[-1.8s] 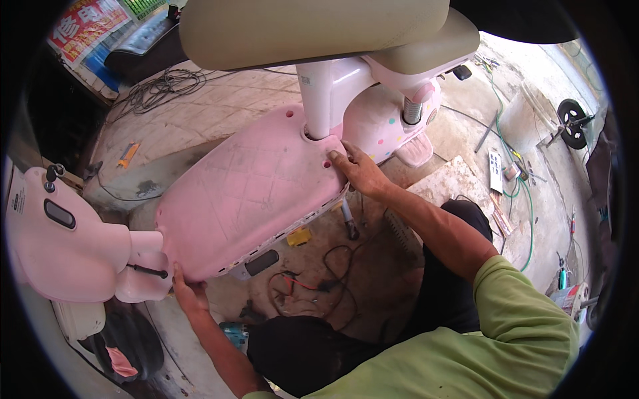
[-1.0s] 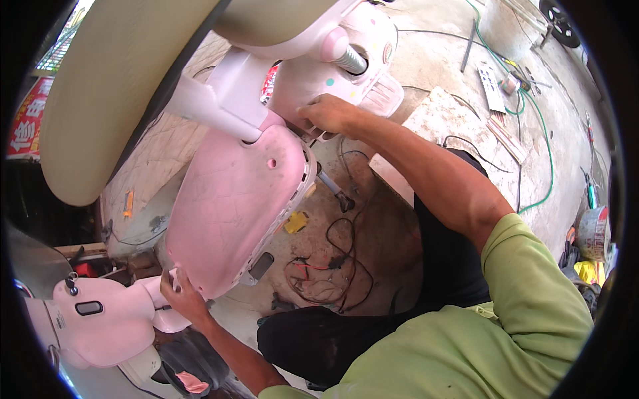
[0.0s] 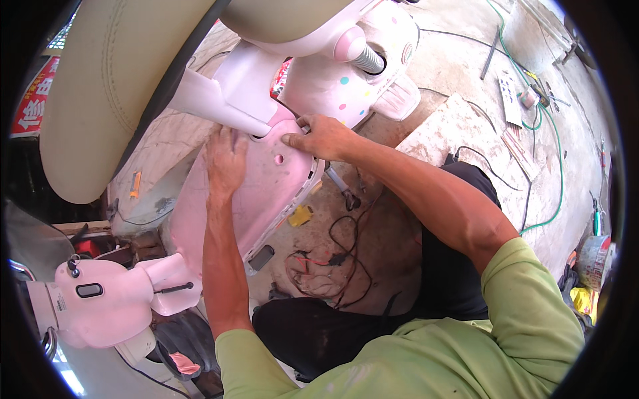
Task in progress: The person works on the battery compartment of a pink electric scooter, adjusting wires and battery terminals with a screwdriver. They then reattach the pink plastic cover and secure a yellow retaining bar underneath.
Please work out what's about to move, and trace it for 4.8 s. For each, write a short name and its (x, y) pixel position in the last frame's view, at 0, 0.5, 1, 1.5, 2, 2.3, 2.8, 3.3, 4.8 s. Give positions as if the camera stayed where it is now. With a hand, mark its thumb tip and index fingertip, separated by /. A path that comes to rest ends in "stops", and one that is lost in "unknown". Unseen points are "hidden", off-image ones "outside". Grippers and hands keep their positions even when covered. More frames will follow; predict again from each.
left hand: (249, 138)/(232, 120) (250, 140)/(238, 124) (250, 147)/(233, 130) (196, 199)/(177, 195) (196, 201)/(179, 197) (194, 207)/(176, 205) (194, 208)/(179, 205) (212, 215)/(194, 206) (241, 131)/(220, 120)
right hand: (284, 141)/(304, 130) (299, 147)/(313, 132) (288, 161)/(308, 130) (294, 154)/(305, 124) (298, 149)/(308, 128) (301, 150)/(309, 127) (299, 148)/(309, 126) (297, 151)/(308, 128) (299, 156)/(310, 126)

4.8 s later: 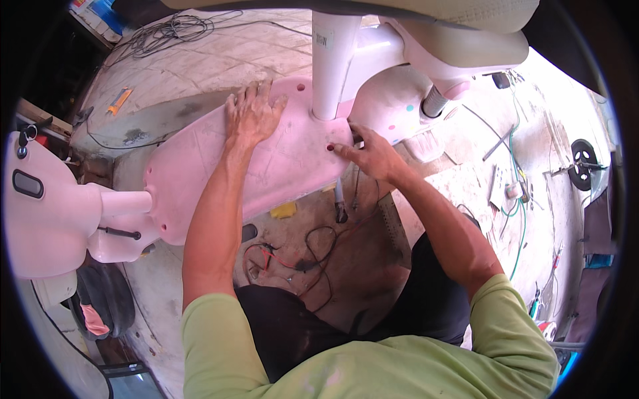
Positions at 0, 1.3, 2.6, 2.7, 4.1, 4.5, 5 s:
pink plastic footboard cover: (252, 162) (245, 174) stops
yellow retaining bar with clips: hidden (258, 323) (231, 282) (238, 275) (266, 225) (258, 232) (261, 217)
left hand: (280, 98)/(263, 76) (254, 342)/(245, 335) (229, 312)/(223, 300) (235, 306)/(226, 292) (221, 246)/(224, 241) (213, 248)/(216, 242) (219, 241)/(222, 238)
right hand: (334, 150)/(348, 129) (364, 131)/(353, 124) (330, 183)/(326, 163) (318, 209)/(315, 191) (305, 205)/(301, 210) (306, 213)/(306, 214) (307, 199)/(304, 198)

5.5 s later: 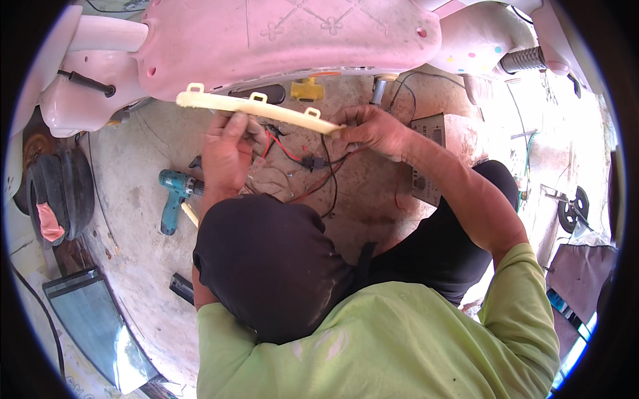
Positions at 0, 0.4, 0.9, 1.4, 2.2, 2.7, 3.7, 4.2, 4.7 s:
yellow retaining bar with clips: (262, 109) (249, 102) (294, 95) (280, 89) (284, 82) (288, 82) (302, 94) (301, 103) (300, 115)
left hand: (236, 115)/(241, 102) (246, 110)/(249, 94) (289, 105)/(296, 86) (214, 124)/(199, 107) (212, 104)/(208, 105) (216, 98)/(214, 98) (206, 98)/(213, 89) (217, 87)/(220, 88) (214, 88)/(215, 90)
right hand: (335, 137)/(329, 133) (340, 124)/(329, 106) (355, 86)/(348, 85) (356, 79)/(349, 83) (363, 79)/(357, 85) (372, 85)/(368, 91) (392, 75)/(382, 78) (389, 78)/(379, 83) (387, 80)/(380, 86)

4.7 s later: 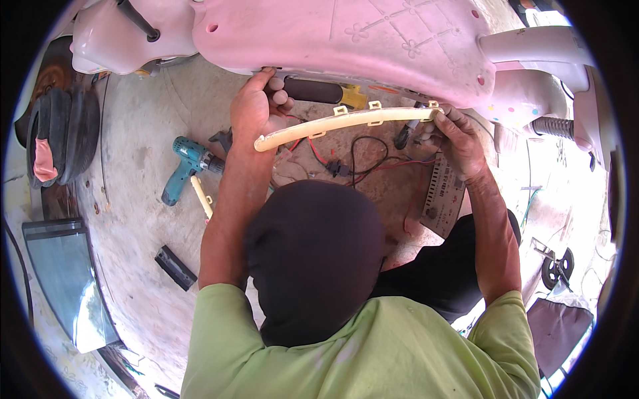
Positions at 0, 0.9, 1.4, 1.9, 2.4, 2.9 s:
yellow retaining bar with clips: (347, 121) (359, 123) (360, 121) (359, 120) (359, 115) (353, 90)
left hand: (270, 66)/(271, 69) (271, 70)/(272, 70) (277, 68)/(275, 70) (272, 66)/(272, 69) (246, 71)/(250, 76) (257, 94)/(266, 89)
right hand: (439, 113)/(430, 116) (452, 111)/(443, 111) (450, 112)/(441, 112) (448, 113)/(438, 113) (449, 111)/(441, 113) (431, 110)/(423, 113)

